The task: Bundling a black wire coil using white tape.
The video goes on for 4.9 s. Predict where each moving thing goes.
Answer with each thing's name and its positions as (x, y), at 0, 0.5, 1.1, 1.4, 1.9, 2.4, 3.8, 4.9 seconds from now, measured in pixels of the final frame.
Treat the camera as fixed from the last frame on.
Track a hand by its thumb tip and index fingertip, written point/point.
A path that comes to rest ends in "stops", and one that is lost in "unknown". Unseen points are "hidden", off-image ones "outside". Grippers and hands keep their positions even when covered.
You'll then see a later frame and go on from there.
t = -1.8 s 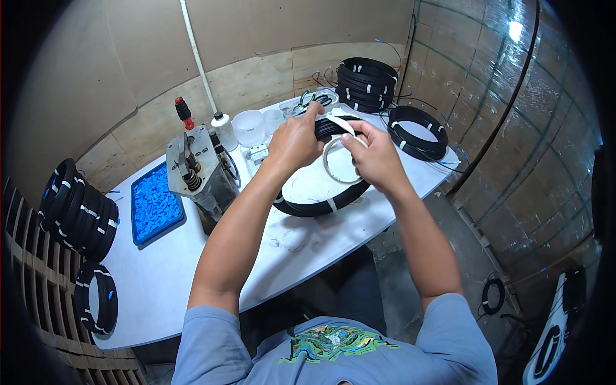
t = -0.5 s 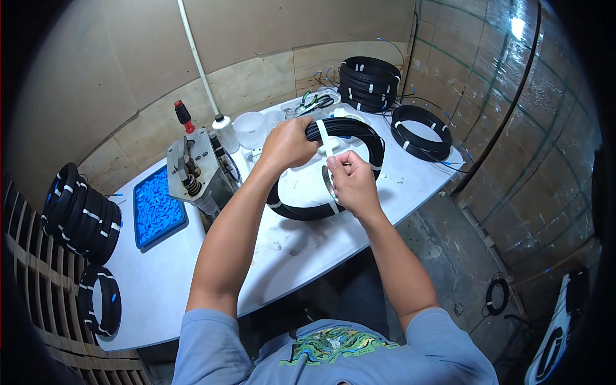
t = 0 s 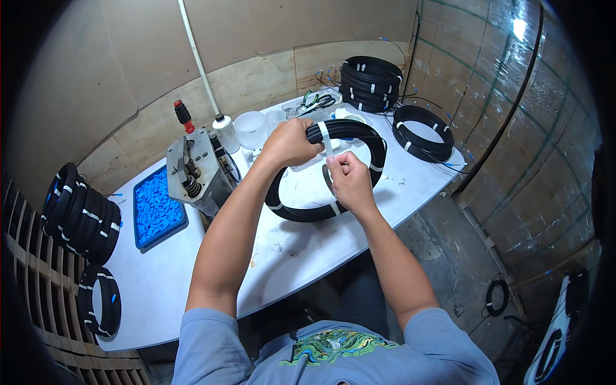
white tape roll: (332, 181) (331, 170) (329, 185) (343, 170) (328, 121) (334, 92) (340, 176) (352, 149)
left hand: (318, 149)/(311, 140) (332, 149)/(316, 142) (333, 157)/(325, 147) (332, 158)/(325, 149) (325, 154)/(320, 149) (323, 151)/(316, 146) (320, 142)/(312, 137) (335, 149)/(314, 131)
right hand: (328, 160)/(330, 168) (331, 161)/(333, 158) (328, 135)/(329, 149) (332, 153)/(332, 162) (323, 128)/(316, 119) (330, 100)/(330, 84) (334, 143)/(333, 157) (347, 143)/(367, 112)

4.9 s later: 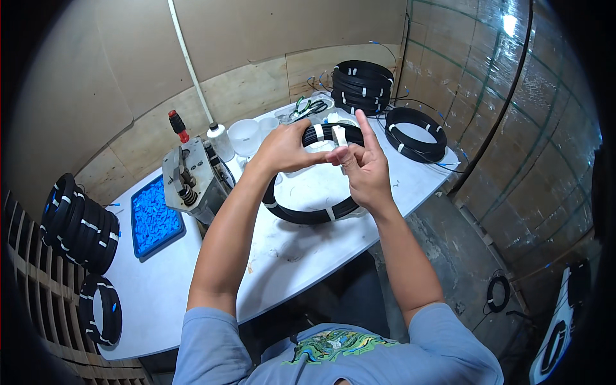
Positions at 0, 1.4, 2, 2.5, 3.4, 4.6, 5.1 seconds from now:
black wire coil: (318, 173) (333, 183) (328, 175) (320, 178) (320, 176) stops
white tape roll: (343, 154) (343, 103) (344, 127) stops
left hand: (327, 154)/(306, 138) (336, 191)/(303, 177) (326, 181)/(295, 170) (325, 160)/(294, 156) (296, 158)/(284, 153) (284, 159)/(281, 143) (285, 157)/(282, 144)
right hand: (337, 148)/(357, 117) (341, 116)/(344, 114) (342, 128)/(339, 124) (365, 149)/(356, 135) (339, 147)/(347, 127) (334, 145)/(339, 125) (337, 145)/(346, 132)

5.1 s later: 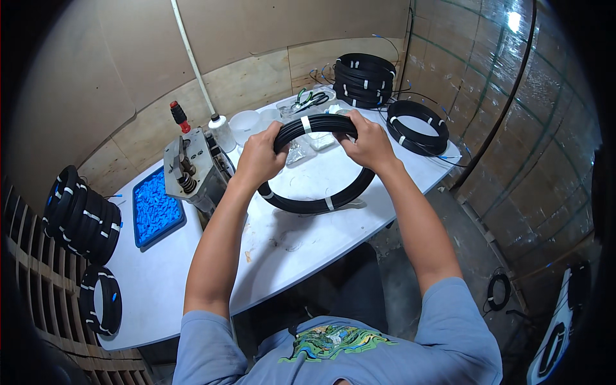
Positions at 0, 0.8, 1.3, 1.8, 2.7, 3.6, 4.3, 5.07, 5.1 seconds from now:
black wire coil: (317, 164) (318, 164) (317, 163) (320, 163) (309, 158) (299, 151) (303, 147) (306, 142) (306, 140)
left hand: (286, 147)/(283, 133) (289, 146)/(285, 134) (285, 147)/(275, 141) (286, 152)/(276, 147) (270, 166)/(263, 171) (259, 143)/(251, 149) (259, 143)/(252, 152) stops
right hand: (338, 136)/(347, 122) (327, 138)/(327, 117) (339, 137)/(339, 122) (347, 138)/(347, 124) (353, 147)/(356, 141) (378, 116)/(380, 123) (388, 134)/(383, 113) (380, 119)/(381, 116) (376, 119)/(373, 117)

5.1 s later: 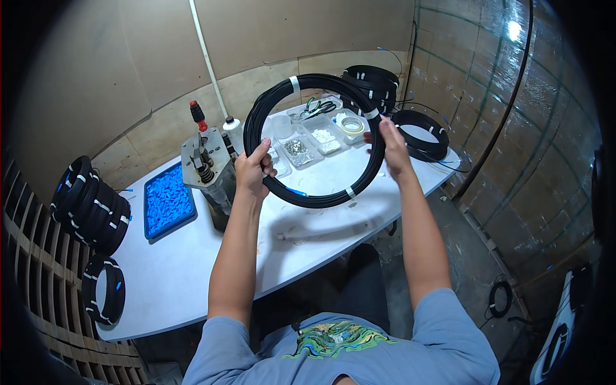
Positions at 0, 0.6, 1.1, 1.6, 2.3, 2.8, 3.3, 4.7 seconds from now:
black wire coil: (314, 141) (332, 145) (315, 129) (319, 144) (319, 141) (321, 143) (313, 133) (334, 162)
left hand: (268, 140)/(264, 151) (279, 125)/(276, 117) (268, 126)/(262, 137) (261, 122)/(265, 126) (264, 149)/(260, 146) (270, 146)/(266, 142) (235, 126)/(260, 150) (298, 139)/(289, 138)
right hand: (377, 123)/(375, 122) (367, 116)/(365, 104) (369, 117)/(371, 112) (368, 124)/(364, 120) (379, 123)/(369, 126) (392, 115)/(381, 126) (380, 144)/(366, 133) (354, 125)/(354, 106)

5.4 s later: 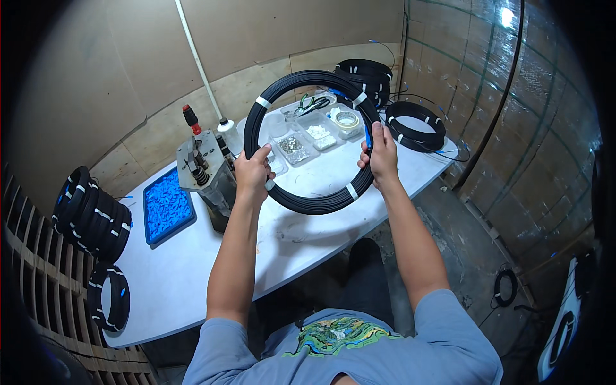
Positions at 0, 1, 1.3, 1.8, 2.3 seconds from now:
black wire coil: (313, 142) (329, 162) (321, 142) (321, 142) (331, 163)
left hand: (269, 145)/(263, 153) (293, 142)/(282, 143) (274, 138)/(266, 145) (273, 143)/(270, 153) (292, 150)/(284, 151)
right hand: (376, 123)/(368, 133) (343, 113)/(350, 112) (382, 111)/(374, 112) (371, 130)/(376, 125) (353, 123)/(354, 115)

